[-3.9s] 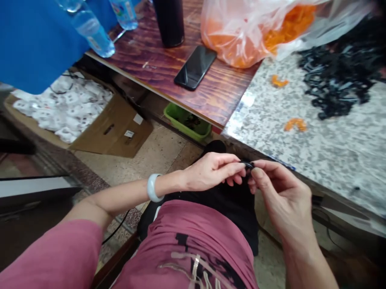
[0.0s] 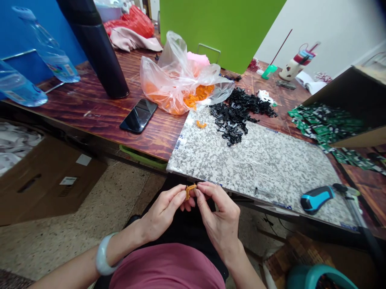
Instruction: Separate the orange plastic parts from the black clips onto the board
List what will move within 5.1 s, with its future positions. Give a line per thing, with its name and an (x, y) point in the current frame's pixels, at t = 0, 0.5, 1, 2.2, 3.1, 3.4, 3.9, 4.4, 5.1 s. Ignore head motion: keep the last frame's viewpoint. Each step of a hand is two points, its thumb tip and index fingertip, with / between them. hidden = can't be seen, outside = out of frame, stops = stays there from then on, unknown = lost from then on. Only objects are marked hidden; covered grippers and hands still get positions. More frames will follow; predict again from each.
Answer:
black plastic clip: (189, 187) (189, 187) (189, 191) (187, 198) (196, 200) hidden hidden hidden hidden
curved orange plastic part: (190, 189) (189, 190) (188, 195) (186, 202) (196, 200) hidden hidden hidden hidden
left hand: (188, 193)/(194, 203) (187, 196)/(192, 205) (185, 200)/(187, 209) (182, 203)/(183, 214) (185, 199)/(192, 190) (181, 198)/(184, 195) (186, 201)/(188, 199) (189, 203)/(187, 198) (172, 204)/(177, 203)
right hand: (202, 194)/(197, 190) (199, 195)/(194, 192) (195, 197)/(191, 191) (193, 204)/(189, 202) (200, 204)/(198, 202) (301, 260)/(298, 266) (349, 254)/(345, 250) (311, 278)/(305, 273) (259, 189)/(252, 186)

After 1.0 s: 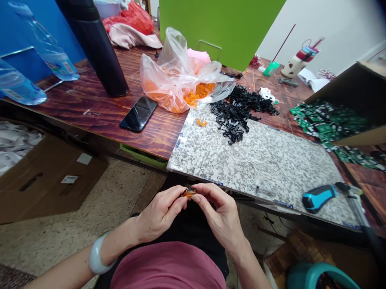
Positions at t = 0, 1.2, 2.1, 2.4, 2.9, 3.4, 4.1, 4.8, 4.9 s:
black plastic clip: (189, 189) (187, 197) (197, 198) hidden hidden hidden hidden hidden hidden
curved orange plastic part: (189, 193) (186, 201) (198, 199) hidden hidden hidden hidden hidden hidden
left hand: (185, 198)/(187, 208) (182, 202)/(183, 213) (185, 197)/(192, 188) (182, 196)/(184, 194) (186, 200)/(188, 197) (189, 202)/(187, 197) (172, 203)/(177, 201) (173, 190)/(179, 193) (179, 180)/(186, 185)
right hand: (196, 196)/(192, 190) (193, 202)/(189, 200) (200, 203)/(199, 200) (302, 258)/(298, 264) (350, 253)/(346, 248) (311, 276)/(305, 271) (260, 188)/(253, 185) (212, 126)/(214, 128) (213, 134)/(215, 134)

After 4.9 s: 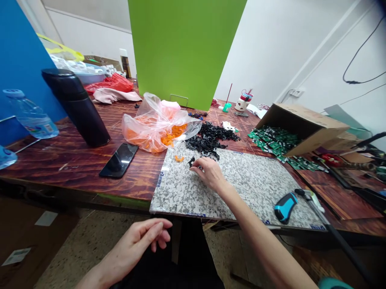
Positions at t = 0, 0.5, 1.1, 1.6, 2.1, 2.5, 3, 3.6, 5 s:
black plastic clip: (192, 162) (190, 219) (190, 210) (187, 207) (188, 208) (188, 210) (185, 216) (184, 230) (181, 228)
left hand: (163, 223)/(172, 227) (188, 216)/(192, 223) (188, 208)/(195, 208) (185, 209)/(194, 204) (189, 210)/(195, 206) (187, 212)/(193, 213) (186, 221)/(191, 230) (187, 232)/(191, 246) (183, 230)/(187, 241)
right hand: (191, 169)/(192, 170) (207, 208)/(205, 204) (231, 193)/(231, 195) (192, 222)/(189, 225) (191, 223)/(187, 228) (190, 224)/(187, 230) (192, 224)/(193, 229) (191, 238)/(199, 237) (184, 233)/(186, 236)

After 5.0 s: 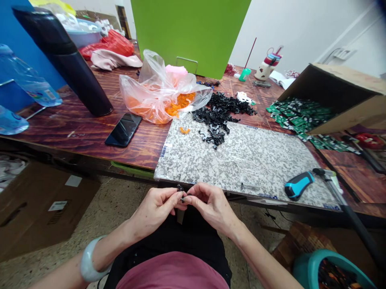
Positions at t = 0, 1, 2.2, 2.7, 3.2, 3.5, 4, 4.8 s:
black plastic clip: (182, 193) (178, 178) (170, 173) (182, 179) (184, 182) (185, 180) (183, 181) (183, 189)
curved orange plastic part: (185, 131) (185, 131) (179, 150) (185, 183) (187, 185) (185, 183) (184, 184) (182, 193)
left hand: (184, 195)/(188, 205) (180, 184)/(183, 197) (166, 173)/(172, 183) (183, 186)/(183, 194) (187, 189)/(188, 195) (185, 188)/(188, 198) (183, 189)/(185, 198) (182, 197)/(185, 203)
right hand: (186, 198)/(187, 201) (185, 178)/(182, 182) (186, 152)/(183, 154) (194, 187)/(190, 184) (198, 184)/(192, 182) (197, 185)/(191, 181) (196, 186)/(188, 182) (189, 192)/(185, 189)

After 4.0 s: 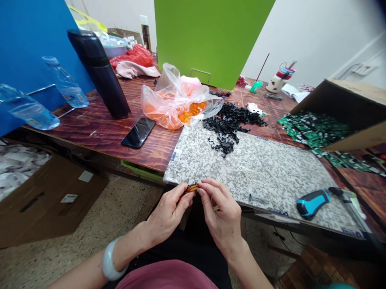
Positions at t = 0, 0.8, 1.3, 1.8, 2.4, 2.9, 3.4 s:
black plastic clip: (192, 185) (192, 193) (193, 200) (193, 201) (195, 201) (240, 240) hidden
curved orange plastic part: (193, 189) (191, 197) (191, 203) (192, 204) (195, 203) (241, 241) hidden
left hand: (192, 193)/(193, 202) (190, 201)/(193, 208) (189, 207)/(189, 217) (187, 208)/(188, 218) (190, 206)/(193, 214) (214, 238)/(219, 226) (194, 230)/(197, 225)
right hand: (205, 192)/(197, 187) (198, 197)/(194, 193) (196, 203)/(193, 202) (197, 204)/(194, 204) (196, 208)/(194, 201) (245, 245)/(243, 245) outside

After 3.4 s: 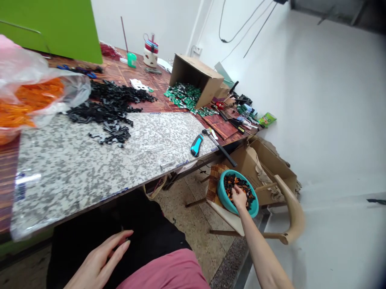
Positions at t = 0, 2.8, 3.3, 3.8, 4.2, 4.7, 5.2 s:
black plastic clip: hidden hidden hidden hidden (107, 148) (82, 178) (81, 187)
left hand: (128, 244)/(134, 233) (128, 240)/(132, 236) (121, 239)/(128, 230) (99, 236)/(118, 224) (99, 170)/(111, 158) (70, 178)/(87, 178) (62, 186)/(88, 184)

